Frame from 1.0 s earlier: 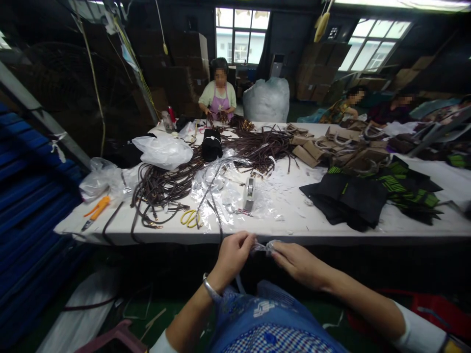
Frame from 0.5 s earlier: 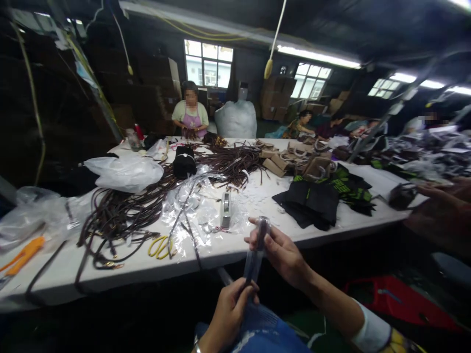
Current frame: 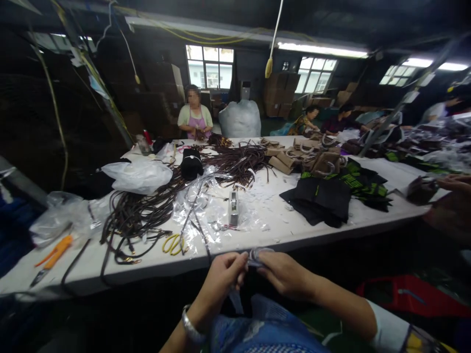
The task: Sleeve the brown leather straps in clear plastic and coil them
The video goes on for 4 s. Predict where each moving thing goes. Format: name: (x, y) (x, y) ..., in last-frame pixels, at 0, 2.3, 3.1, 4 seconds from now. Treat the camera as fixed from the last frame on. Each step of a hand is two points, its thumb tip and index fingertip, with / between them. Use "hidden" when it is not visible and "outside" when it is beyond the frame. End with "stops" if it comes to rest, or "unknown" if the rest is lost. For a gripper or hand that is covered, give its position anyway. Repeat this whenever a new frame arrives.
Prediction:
brown leather strap in clear plastic sleeve: (250, 259) (249, 198) (259, 176) (261, 190)
left hand: (247, 254)/(246, 272) (238, 192)/(243, 191) (258, 184)/(261, 193) (259, 197)/(260, 191)
right hand: (260, 274)/(256, 272) (256, 195)/(252, 206) (263, 174)/(256, 172) (265, 188)/(258, 185)

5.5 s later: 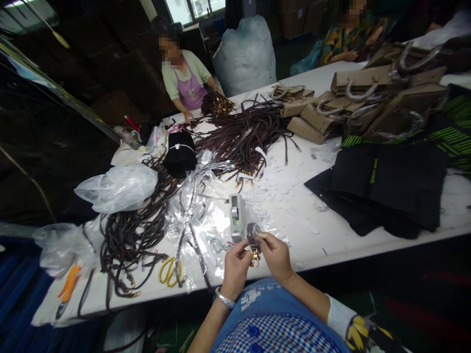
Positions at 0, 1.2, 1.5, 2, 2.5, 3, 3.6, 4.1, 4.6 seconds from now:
brown leather strap in clear plastic sleeve: (253, 239) (235, 223) (240, 225) (249, 227) (251, 234) (254, 237) (257, 242) (245, 254) (246, 258)
white paper strip: hidden (275, 199) (259, 226) (253, 236) (253, 245) (259, 250) (267, 263) (256, 274) (258, 275)
left hand: (256, 251)/(258, 241) (241, 224)/(241, 220) (246, 229)/(248, 223) (250, 236)/(250, 226) (252, 244)/(252, 234) (256, 250)/(257, 241) (261, 253)/(242, 228) (249, 266)/(244, 253) (252, 267)/(246, 256)
right hand: (256, 238)/(253, 237) (273, 200)/(272, 200) (255, 227)/(256, 229) (252, 228)/(250, 229) (251, 248)/(245, 238) (256, 243)/(251, 239) (262, 242)/(257, 246) (249, 266)/(248, 261) (259, 272)/(252, 271)

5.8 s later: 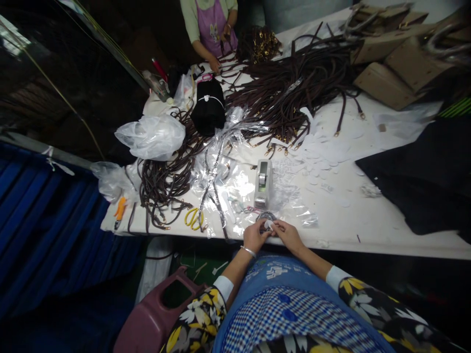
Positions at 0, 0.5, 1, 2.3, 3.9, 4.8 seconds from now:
brown leather strap in clear plastic sleeve: (217, 162) (217, 162) (217, 162) (217, 162) (217, 162) (213, 174)
left hand: (271, 233)/(269, 222) (264, 224)/(265, 218) (262, 224)/(266, 220) (260, 220)/(262, 222) (238, 213)/(240, 211) (205, 178)/(206, 179)
right hand: (271, 225)/(269, 226) (270, 226)/(268, 226) (269, 225)/(267, 227) (275, 233)/(271, 236) (319, 196)/(314, 196) (216, 199)/(213, 196)

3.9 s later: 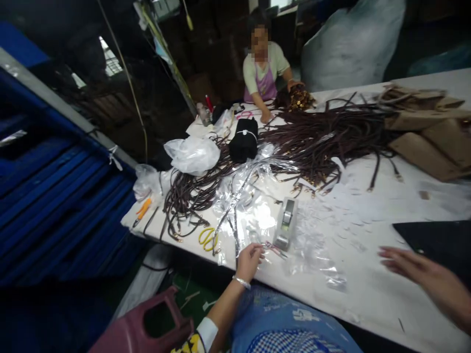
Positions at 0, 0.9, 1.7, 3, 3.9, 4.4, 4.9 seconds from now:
brown leather strap in clear plastic sleeve: (243, 184) (239, 200) (236, 216) (137, 339) (228, 316) (240, 342) (264, 275)
left hand: (260, 247)/(262, 246) (239, 205)/(239, 206) (230, 224)/(231, 221) outside outside outside outside
right hand: (357, 255)/(349, 254) (248, 229)/(243, 223) (237, 268)/(238, 242) outside outside outside unknown

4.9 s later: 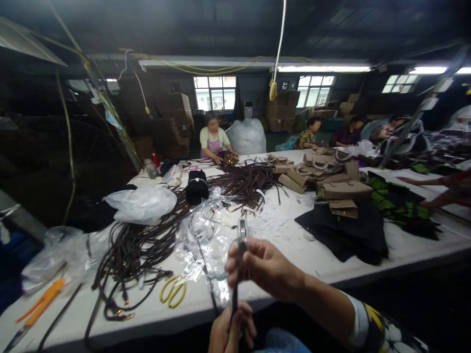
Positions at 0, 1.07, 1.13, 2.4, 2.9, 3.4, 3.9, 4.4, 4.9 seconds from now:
brown leather strap in clear plastic sleeve: (240, 255) (238, 293) (241, 277) (248, 275) (269, 263) (292, 250) (276, 272) (276, 301) (283, 250)
left hand: (244, 312)/(255, 320) (248, 321)/(258, 319) (251, 321)/(264, 326) (244, 318)/(254, 338) unknown
right hand: (247, 258)/(232, 256) (245, 279)/(234, 290) (249, 261)/(233, 263) (253, 277)/(240, 265) unknown

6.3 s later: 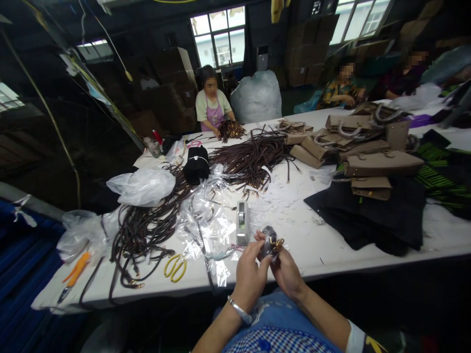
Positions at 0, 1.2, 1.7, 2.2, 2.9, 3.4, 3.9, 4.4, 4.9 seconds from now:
brown leather strap in clear plastic sleeve: (269, 243) (263, 228) (264, 220) (268, 223) (262, 228) (261, 233) (261, 230) (277, 232) (287, 241)
white paper strip: hidden hidden hidden hidden hidden (288, 249) (276, 239) (288, 246) (295, 257)
left hand: (269, 256)/(269, 241) (265, 232)/(261, 228) (267, 226)/(264, 223) (270, 226)/(268, 224) (265, 234)/(264, 233) (262, 235)/(262, 238) (266, 234)/(266, 234) (279, 239)/(280, 234) (289, 250)/(291, 242)
right hand: (275, 241)/(262, 235) (263, 224)/(254, 224) (268, 221)/(262, 224) (276, 225)/(271, 225) (301, 227)/(296, 226) (276, 231)/(275, 237) (273, 237)/(274, 241) (281, 237)/(278, 242) (289, 244)/(287, 247)

